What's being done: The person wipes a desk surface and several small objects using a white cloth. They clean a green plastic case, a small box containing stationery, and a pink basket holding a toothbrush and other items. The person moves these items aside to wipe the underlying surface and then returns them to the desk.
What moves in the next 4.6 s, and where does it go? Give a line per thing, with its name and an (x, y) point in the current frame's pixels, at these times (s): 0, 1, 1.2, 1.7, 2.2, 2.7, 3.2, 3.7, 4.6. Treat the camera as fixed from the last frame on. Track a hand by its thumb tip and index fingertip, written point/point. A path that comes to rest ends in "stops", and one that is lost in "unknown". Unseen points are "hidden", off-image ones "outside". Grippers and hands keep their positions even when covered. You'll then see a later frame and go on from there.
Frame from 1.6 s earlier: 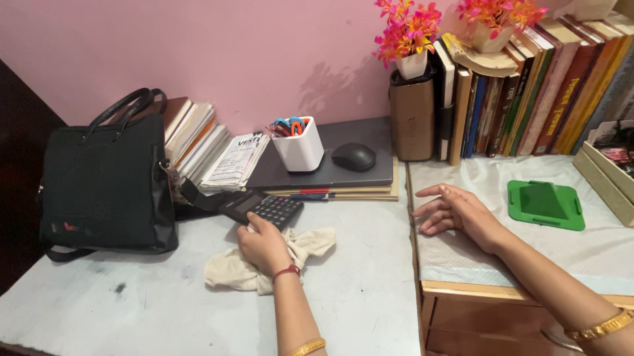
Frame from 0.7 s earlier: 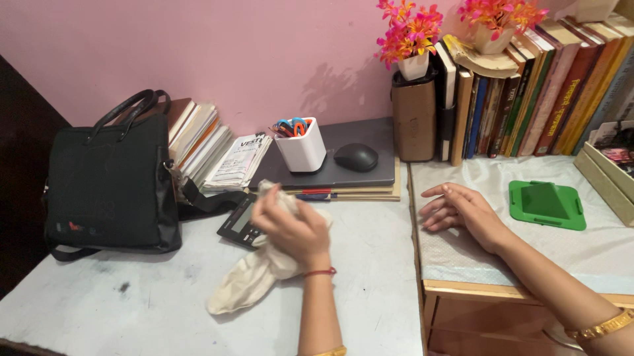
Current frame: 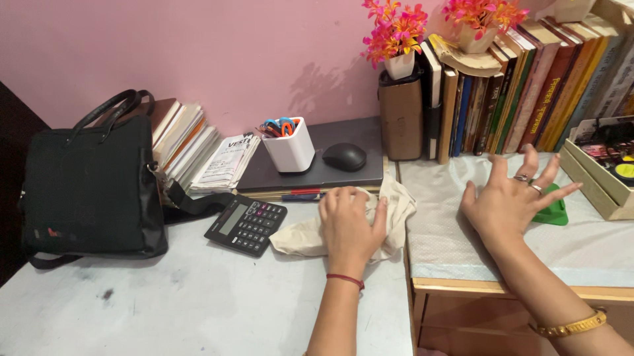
white cloth: (381, 222) (377, 214) (403, 190) (419, 215) (419, 217) (402, 218) (376, 197) (391, 216) (349, 237)
green plastic case: (551, 208) (427, 186) (429, 211) hidden hidden hidden (431, 183) (407, 179) (420, 190)
left hand: (384, 202)/(367, 200) (367, 199)/(358, 189) (388, 203)/(392, 179) (408, 219)/(409, 200) (420, 233)/(401, 205) (392, 223)/(389, 208) (374, 202)/(361, 186) (433, 223)/(426, 208) (412, 215)/(386, 190)
right hand: (473, 187)/(492, 169) (426, 200)/(441, 167) (412, 217)/(421, 176) (408, 235)/(409, 201) (411, 236)/(409, 200) (415, 241)/(404, 208) (450, 176)/(433, 168) (426, 202)/(411, 185) (439, 191)/(420, 182)

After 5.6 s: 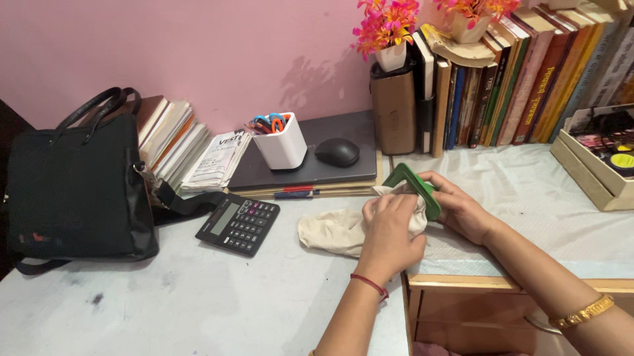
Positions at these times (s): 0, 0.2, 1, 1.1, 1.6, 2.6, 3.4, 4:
white cloth: (347, 230) (344, 228) (334, 241) (336, 242) (320, 249) (265, 282) (292, 273) (302, 267)
green plastic case: (416, 188) (418, 183) (421, 222) (422, 222) (408, 216) (350, 216) (305, 213) (304, 214)
left hand: (422, 237)/(419, 204) (412, 222)/(408, 199) (406, 226)/(413, 192) (409, 223)/(412, 193) (388, 202)/(382, 187) (301, 190)/(282, 192) (362, 194)/(347, 203) (378, 202)/(356, 178)
right hand: (430, 193)/(416, 180) (432, 184)/(418, 175) (408, 233)/(406, 202) (408, 231)/(406, 202) (404, 225)/(409, 199) (352, 228)/(360, 197) (344, 238)/(345, 219) (370, 195)/(365, 189)

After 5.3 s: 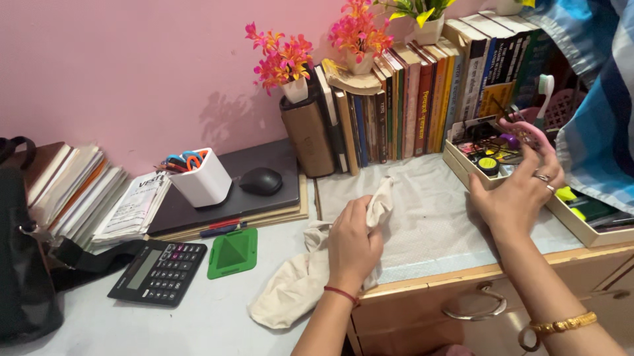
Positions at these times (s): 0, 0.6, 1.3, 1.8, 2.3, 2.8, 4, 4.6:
white cloth: (307, 273) (300, 276) (297, 282) (293, 284) (315, 275) (317, 263) (294, 273) (284, 278)
cardboard box with cords and trinkets: (487, 150) (484, 152) (439, 159) (386, 202) (384, 203) (380, 206) (374, 212) (374, 216)
left hand: (373, 225)/(371, 200) (377, 228)/(365, 211) (354, 227)/(346, 207) (320, 216)/(313, 205) (376, 228)/(371, 218) (396, 247)/(398, 239) (363, 228)/(361, 228) (342, 222)/(339, 219)
right hand: (473, 177)/(526, 153) (475, 177)/(528, 154) (446, 183)/(489, 161) (409, 232)/(415, 176) (411, 250)/(402, 192) (413, 250)/(402, 195) (407, 249)/(396, 189) (414, 250)/(397, 192)

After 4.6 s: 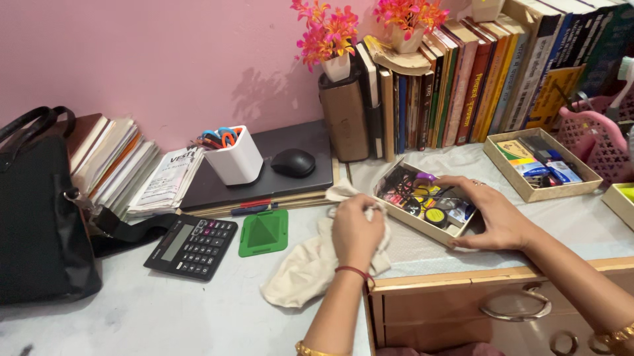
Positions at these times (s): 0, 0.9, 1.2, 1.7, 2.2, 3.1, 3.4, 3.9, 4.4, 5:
white cloth: (315, 260) (308, 254) (308, 254) (302, 256) (320, 249) (328, 255) (322, 264) (315, 254) (311, 258) (316, 264)
cardboard box with cords and trinkets: (426, 203) (430, 200) (426, 208) (418, 210) (435, 207) (438, 201) (436, 216) (441, 248) (446, 234) (449, 195)
left hand: (378, 209)/(374, 205) (370, 207)/(371, 203) (365, 204)/(368, 196) (358, 203)/(361, 199) (388, 213)/(392, 206) (422, 244)/(413, 235) (397, 216)/(387, 213) (384, 203)/(386, 203) (382, 214)/(383, 218) (378, 208)/(378, 213)
right hand: (453, 242)/(439, 181) (445, 229)/(448, 170) (452, 237)/(441, 181) (452, 231)/(440, 180) (455, 207)/(447, 178) (468, 196)/(457, 176) (467, 211)/(445, 183) (463, 228)/(438, 218) (470, 210)/(450, 194) (477, 196)/(468, 166)

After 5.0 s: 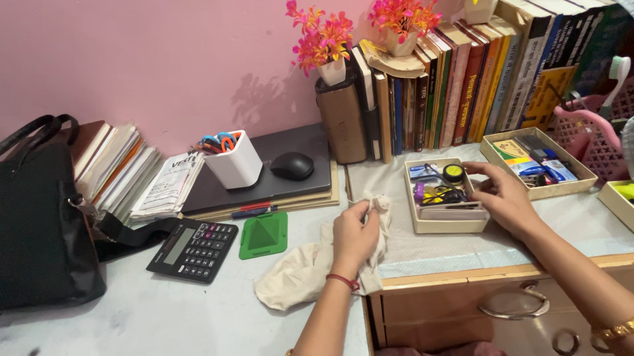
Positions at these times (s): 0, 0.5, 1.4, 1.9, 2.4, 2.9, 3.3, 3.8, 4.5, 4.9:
white cloth: (315, 265) (322, 262) (315, 270) (310, 280) (340, 256) (282, 275) (283, 283) (256, 317) (226, 325) (235, 311)
cardboard box with cords and trinkets: (446, 195) (433, 200) (411, 200) (412, 198) (406, 197) (394, 191) (396, 192) (377, 226) (300, 230) (306, 228)
left hand: (375, 209)/(375, 214) (420, 243)/(392, 205) (368, 201)/(366, 202) (359, 185)/(359, 203) (430, 251)/(433, 245) (334, 211)/(333, 209) (341, 212)/(337, 208) (323, 241)/(325, 252) (256, 233)/(256, 240) (275, 226)/(271, 220)
right hand: (474, 195)/(464, 166) (455, 187)/(457, 162) (430, 202)/(436, 163) (425, 226)/(437, 177) (444, 226)/(427, 172) (424, 222)/(435, 160) (424, 226)/(435, 156) (411, 253)/(399, 186) (332, 257)/(337, 186) (338, 254)/(334, 192)

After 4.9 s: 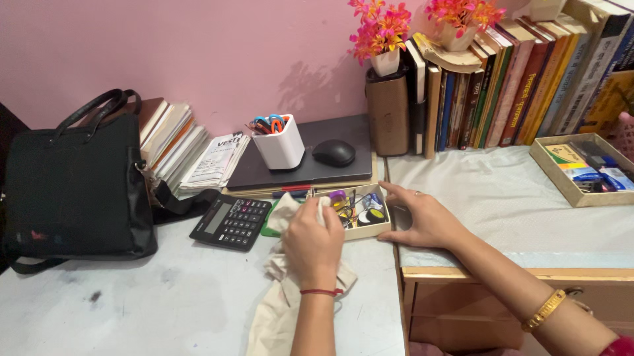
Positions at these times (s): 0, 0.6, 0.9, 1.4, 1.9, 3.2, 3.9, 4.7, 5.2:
white cloth: (282, 282) (328, 268) (344, 270) (354, 268) (349, 270) (350, 267) (334, 273) (351, 246) (394, 252)
cardboard box with cords and trinkets: (354, 212) (342, 211) (342, 211) (342, 211) (342, 211) (342, 211) (320, 208) stops
cardboard box with pens and stationery: (585, 169) (585, 169) (585, 169) (602, 164) (561, 165) (473, 192) (472, 194) (479, 197) (452, 190)
left hand: (325, 206)/(320, 200) (419, 234)/(418, 224) (439, 234)/(437, 225) (449, 211)/(446, 211) (443, 212)/(439, 213) (415, 196)/(413, 196) (387, 194)/(383, 194) (441, 232)/(444, 205) (507, 241)/(504, 222)
right hand: (381, 240)/(381, 179) (413, 204)/(415, 175) (485, 187)/(506, 165) (510, 190)/(551, 166) (537, 185)/(536, 164) (481, 221)/(479, 174) (480, 223)/(478, 172) (493, 214)/(473, 165) (502, 199)/(474, 172)

